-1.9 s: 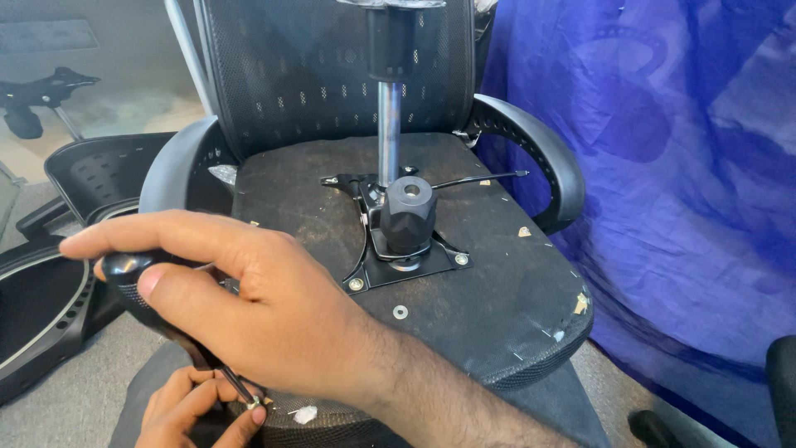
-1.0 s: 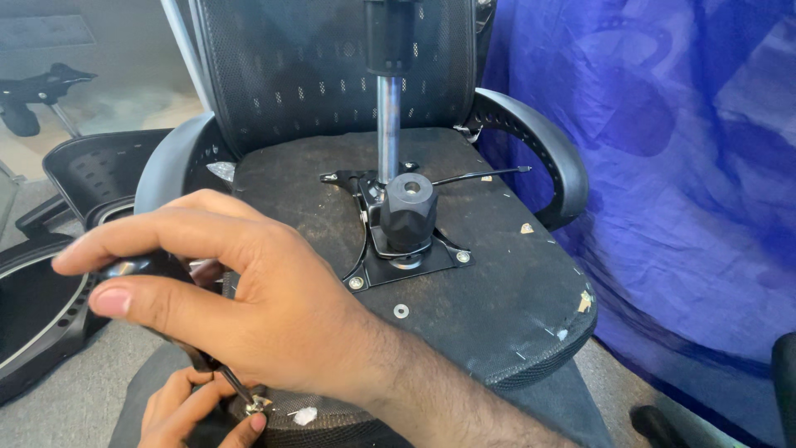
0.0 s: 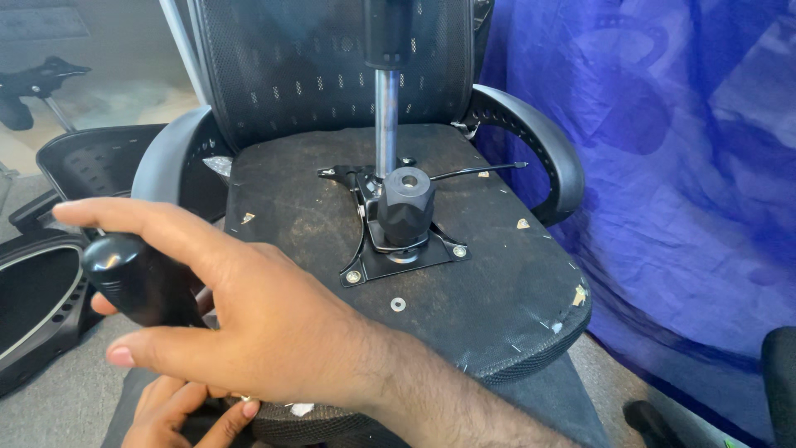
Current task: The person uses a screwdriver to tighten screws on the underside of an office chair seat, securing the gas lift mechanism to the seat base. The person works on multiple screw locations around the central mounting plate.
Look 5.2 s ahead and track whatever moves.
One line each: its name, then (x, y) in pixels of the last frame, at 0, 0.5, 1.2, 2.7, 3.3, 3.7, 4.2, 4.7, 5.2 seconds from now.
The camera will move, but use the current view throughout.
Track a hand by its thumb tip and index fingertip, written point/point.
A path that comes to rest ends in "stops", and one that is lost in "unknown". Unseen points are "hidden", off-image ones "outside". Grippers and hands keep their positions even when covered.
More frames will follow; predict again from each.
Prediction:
black-handled screwdriver: (177, 316) (164, 319) (237, 308) (414, 333) (398, 344) stops
brass-colored bolt: (245, 398) (248, 399) (252, 400) (231, 402) (218, 401) (210, 400) (208, 403) stops
left hand: (251, 407)/(237, 377) (255, 408)/(245, 368) (269, 402)/(244, 385) (249, 402)/(242, 392) (234, 385)/(211, 393) (217, 408)/(214, 383) (229, 394)/(196, 387) (220, 401)/(211, 380) (236, 398)/(200, 398)
right hand: (131, 359)/(120, 244) (139, 351)/(109, 249) (201, 267)/(215, 181) (404, 276)/(387, 260) (386, 286)/(373, 268) (390, 283)/(377, 266) stops

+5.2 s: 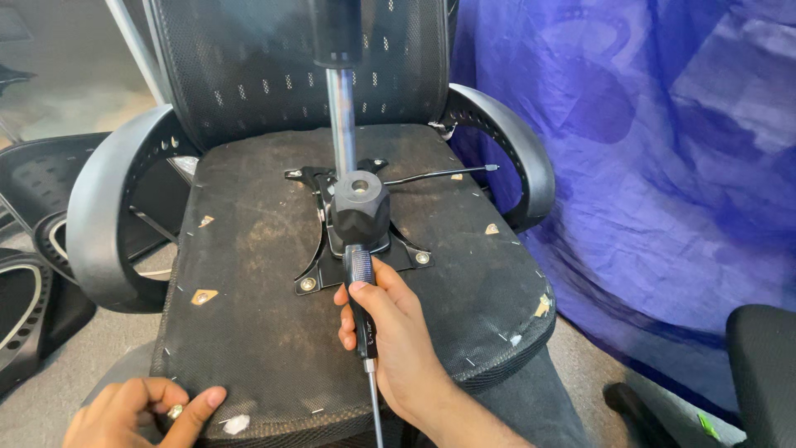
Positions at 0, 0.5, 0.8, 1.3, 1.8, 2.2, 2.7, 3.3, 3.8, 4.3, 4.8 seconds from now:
left hand: (208, 403)/(171, 404) (189, 410)/(179, 383) (201, 406)/(172, 409) (191, 414)/(187, 393) (192, 399)/(170, 410) (188, 395)/(159, 397) (205, 402)/(189, 397) (180, 409)/(181, 394) (193, 401)/(182, 398) (198, 399)/(170, 390) (197, 403)/(188, 402)

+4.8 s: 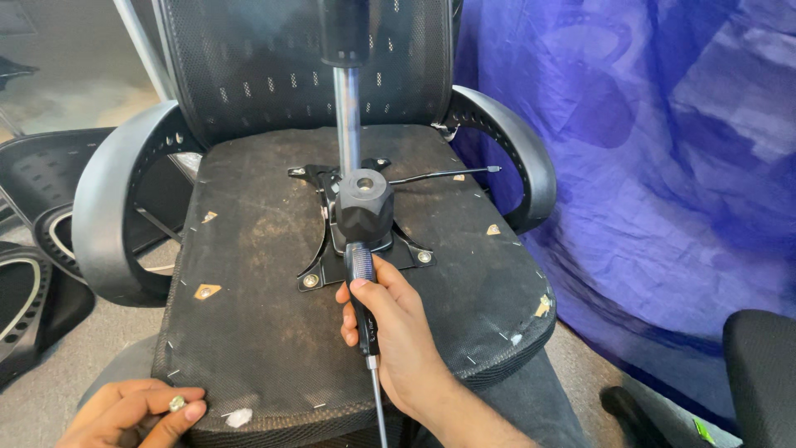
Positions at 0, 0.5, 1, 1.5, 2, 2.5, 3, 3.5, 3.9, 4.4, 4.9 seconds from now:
black-handled screwdriver: (369, 342) (368, 342) (368, 341) (368, 340) (368, 341) (369, 342) (376, 342) (501, 286) (492, 299) (543, 289) (573, 292)
brass-colored bolt: (177, 403) (173, 403) (176, 402) (175, 399) (176, 401) (145, 383) (254, 329) (336, 307) stops
left hand: (195, 401)/(186, 401) (195, 400)/(175, 407) (202, 391)/(173, 399) (191, 399)/(176, 401) (198, 401)/(186, 384) (179, 381)/(157, 397) (263, 339)/(247, 326) (341, 312)/(333, 295) (331, 309)/(324, 283) (280, 298)/(284, 288) (298, 287)/(307, 277)
right hand: (357, 281)/(343, 265) (356, 282)/(342, 264) (355, 281)/(341, 263) (355, 280)/(342, 264) (356, 281)/(342, 263) (354, 281)/(341, 266) (380, 267)/(354, 262) (524, 206)/(504, 217) (513, 223)/(495, 235) (522, 238)/(521, 269) (528, 248)/(536, 274)

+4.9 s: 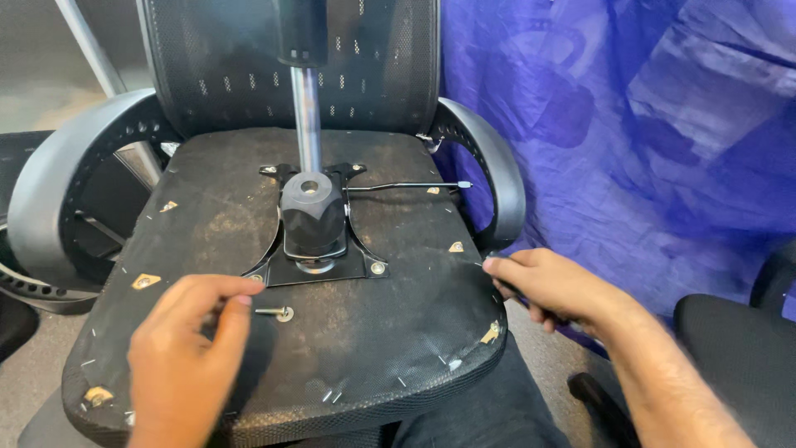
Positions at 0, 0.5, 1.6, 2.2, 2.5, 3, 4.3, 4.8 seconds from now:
black-handled screwdriver: (529, 304) (548, 261) (536, 281) (536, 269) (536, 267) (546, 264) stops
left hand: (240, 295)/(250, 285) (492, 352)/(489, 325) (501, 386)/(492, 334) (503, 374)/(493, 336) stops
right hand: (486, 258)/(495, 285) (632, 159)/(565, 195) (546, 180)/(525, 205) (565, 183)/(547, 176) (561, 197)/(550, 179) (595, 186)/(566, 169) (570, 204)/(556, 168) (581, 195)/(563, 168)

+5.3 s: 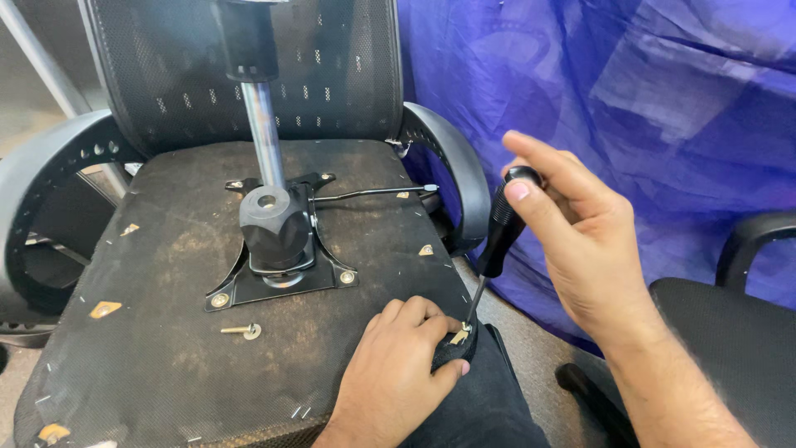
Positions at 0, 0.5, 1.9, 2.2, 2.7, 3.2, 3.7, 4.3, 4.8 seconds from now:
right hand: (518, 189)/(507, 146) (519, 184)/(506, 150) (521, 184)/(500, 161) (531, 180)/(509, 159) (508, 185)/(496, 166) (522, 184)/(505, 162) (504, 191)/(498, 162) (518, 185)/(502, 163) (506, 185)/(490, 167)

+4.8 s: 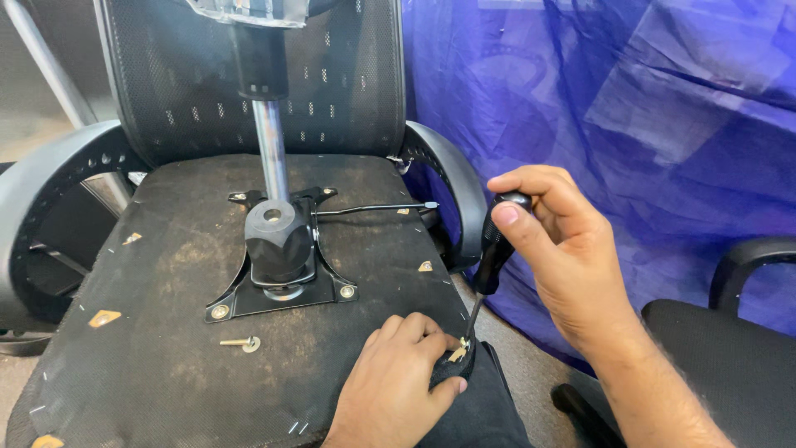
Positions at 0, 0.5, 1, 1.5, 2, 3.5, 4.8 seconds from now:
left hand: (460, 392)/(456, 350) (462, 388)/(458, 348) (478, 359)/(470, 335) (478, 356)/(466, 345) (477, 354)/(466, 343) (473, 351)/(462, 341) (470, 349)/(462, 338)

